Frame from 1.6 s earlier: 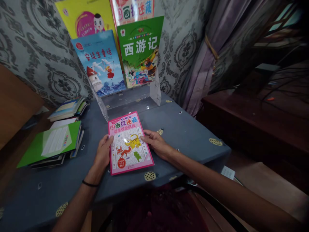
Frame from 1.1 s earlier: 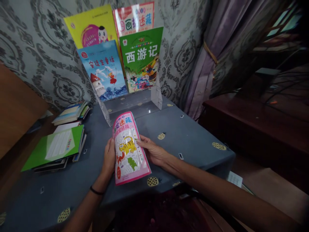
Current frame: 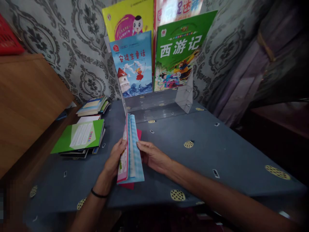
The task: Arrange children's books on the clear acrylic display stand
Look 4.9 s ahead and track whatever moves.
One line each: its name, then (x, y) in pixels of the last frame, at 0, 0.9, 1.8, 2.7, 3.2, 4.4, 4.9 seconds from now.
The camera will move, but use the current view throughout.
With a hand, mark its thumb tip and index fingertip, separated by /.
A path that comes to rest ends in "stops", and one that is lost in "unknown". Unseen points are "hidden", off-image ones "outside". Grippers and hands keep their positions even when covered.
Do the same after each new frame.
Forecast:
pink picture puzzle book with tiger and fox: (129, 152) (158, 160) (157, 140) (151, 130) (147, 113) (132, 48) (131, 51)
left hand: (129, 140)/(132, 138) (158, 155)/(149, 137) (133, 140)/(133, 138) (131, 128)/(130, 134) (126, 112)/(125, 118) (112, 51)/(111, 54) (113, 54)/(113, 54)
right hand: (135, 143)/(130, 147) (163, 140)/(152, 141) (176, 144)/(160, 135) (170, 119)/(168, 122) (164, 99)/(161, 102) (153, 39)/(149, 33) unknown

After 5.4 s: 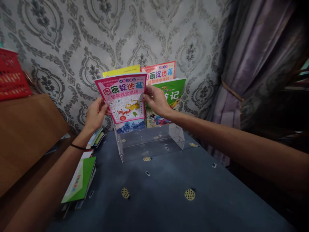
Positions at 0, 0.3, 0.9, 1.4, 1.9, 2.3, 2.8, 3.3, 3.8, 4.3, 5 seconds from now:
pink picture puzzle book with tiger and fox: (125, 101) (126, 102) (126, 108) (127, 110) (127, 111) (128, 112) stops
left hand: (108, 104)/(108, 104) (110, 106)/(109, 106) (112, 110)/(111, 110) (112, 112)/(112, 112) (112, 113)/(110, 114) (113, 115)/(111, 116) (112, 112)/(111, 112) (128, 93)/(124, 85) (135, 90)/(130, 92) (136, 89)/(130, 93) (136, 87)/(133, 91)

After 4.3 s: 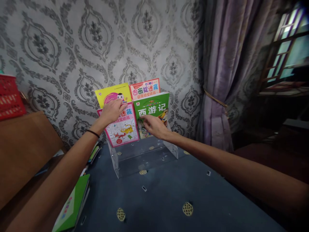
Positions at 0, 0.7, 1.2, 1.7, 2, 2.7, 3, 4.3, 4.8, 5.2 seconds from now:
left hand: (126, 105)/(121, 108) (126, 103)/(124, 106) (126, 103)/(123, 106) (125, 103)/(121, 107) (124, 101)/(121, 106) (125, 103)/(122, 106) (125, 104)/(121, 106) (120, 177)/(125, 174) (116, 185)/(119, 183) (97, 185)/(95, 177)
right hand: (145, 122)/(139, 118) (146, 123)/(140, 119) (146, 128)/(140, 125) (146, 132)/(139, 130) (146, 136)/(139, 135) (141, 138)/(134, 135) (140, 138)/(133, 135) (147, 177)/(141, 175) (147, 179)/(142, 178) (144, 180)/(143, 181)

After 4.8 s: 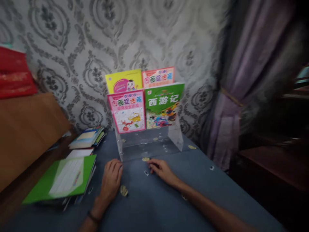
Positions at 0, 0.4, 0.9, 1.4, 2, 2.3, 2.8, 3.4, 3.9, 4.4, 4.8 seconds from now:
light green picture puzzle book with two children: (64, 177) (64, 177) (64, 177) (60, 180) (61, 182) (87, 199) (145, 219) (146, 225) (148, 224) (148, 226) (142, 218)
left hand: (120, 167)/(123, 166) (103, 165)/(101, 158) (83, 176)/(84, 170) (83, 190)/(80, 178) (64, 205)/(71, 191) (104, 215)/(102, 215) outside/(160, 227) (118, 201)/(121, 188) (116, 201)/(120, 189) outside/(158, 230) outside
right hand: (150, 166)/(145, 165) (148, 166)/(146, 167) (147, 166)/(146, 167) (149, 168)/(145, 167) (149, 170)/(144, 167) (132, 217)/(124, 190) (160, 204)/(150, 203) (140, 229)/(125, 212) (153, 203)/(149, 179) (158, 207)/(154, 183) (170, 201)/(160, 199)

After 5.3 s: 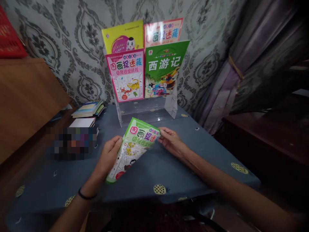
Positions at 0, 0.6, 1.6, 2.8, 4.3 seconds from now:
light green picture puzzle book with two children: (134, 147) (140, 153) (141, 158) (141, 156) (134, 145)
left hand: (125, 138)/(126, 146) (122, 145)/(120, 151) (125, 150)/(127, 143) (139, 157)/(141, 153) (122, 124)/(131, 127)
right hand: (159, 131)/(157, 132) (145, 139)/(145, 141) (143, 134)/(138, 130) (148, 165)/(145, 152) (137, 130)/(132, 138)

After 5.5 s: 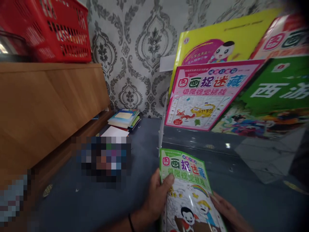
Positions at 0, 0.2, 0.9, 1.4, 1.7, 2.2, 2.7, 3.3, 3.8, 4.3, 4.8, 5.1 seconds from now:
light green picture puzzle book with two children: (187, 198) (187, 196) (185, 206) (185, 200) (191, 187) outside (169, 223) (165, 219) (167, 218) outside outside outside
left hand: (173, 174)/(174, 171) (173, 173)/(174, 170) (154, 167)/(153, 164) (153, 163)/(151, 160) (153, 158)/(149, 147) (168, 181)/(164, 184) (158, 183)/(160, 180) (159, 185)/(160, 180) (156, 185)/(154, 182) (153, 199)/(149, 199) (154, 202)/(151, 196) (154, 203)/(162, 197)
right hand: (202, 195)/(190, 185) (203, 195)/(191, 188) (219, 198)/(196, 188) (228, 228)/(199, 192) (244, 227)/(212, 195) (221, 215)/(203, 197) (171, 190)/(156, 171) (187, 196)/(177, 178) (205, 228)/(193, 203) outside/(196, 231) outside outside

